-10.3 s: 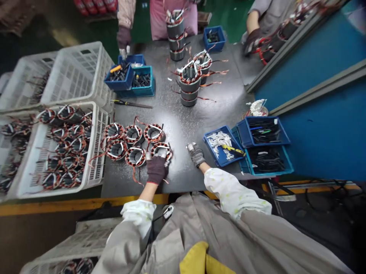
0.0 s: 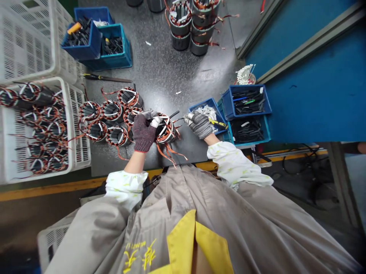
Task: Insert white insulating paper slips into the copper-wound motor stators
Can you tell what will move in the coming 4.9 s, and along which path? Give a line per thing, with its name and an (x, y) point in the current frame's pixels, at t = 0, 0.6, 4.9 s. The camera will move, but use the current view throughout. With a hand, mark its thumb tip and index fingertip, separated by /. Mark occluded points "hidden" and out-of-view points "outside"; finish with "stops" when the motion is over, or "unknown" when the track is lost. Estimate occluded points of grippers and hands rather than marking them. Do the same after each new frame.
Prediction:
copper-wound motor stator: (163, 129) (163, 129) (154, 98)
left hand: (157, 118)/(153, 114) (157, 119)/(154, 114) (162, 107)/(159, 103)

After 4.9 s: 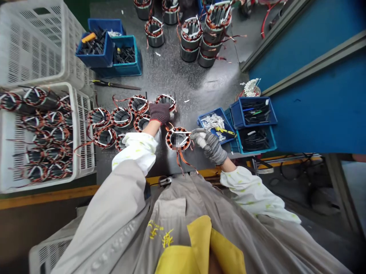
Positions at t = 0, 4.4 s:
left hand: (174, 115)/(170, 110) (181, 147)/(175, 140)
right hand: (193, 139)/(186, 140) (197, 119)/(194, 126)

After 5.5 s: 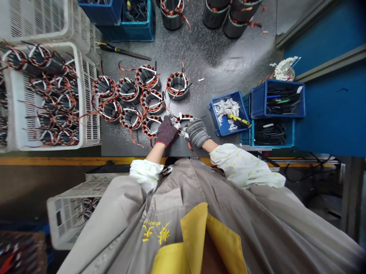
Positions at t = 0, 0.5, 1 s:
right hand: (181, 132)/(185, 133) (186, 112)/(186, 113) (183, 108)/(183, 109)

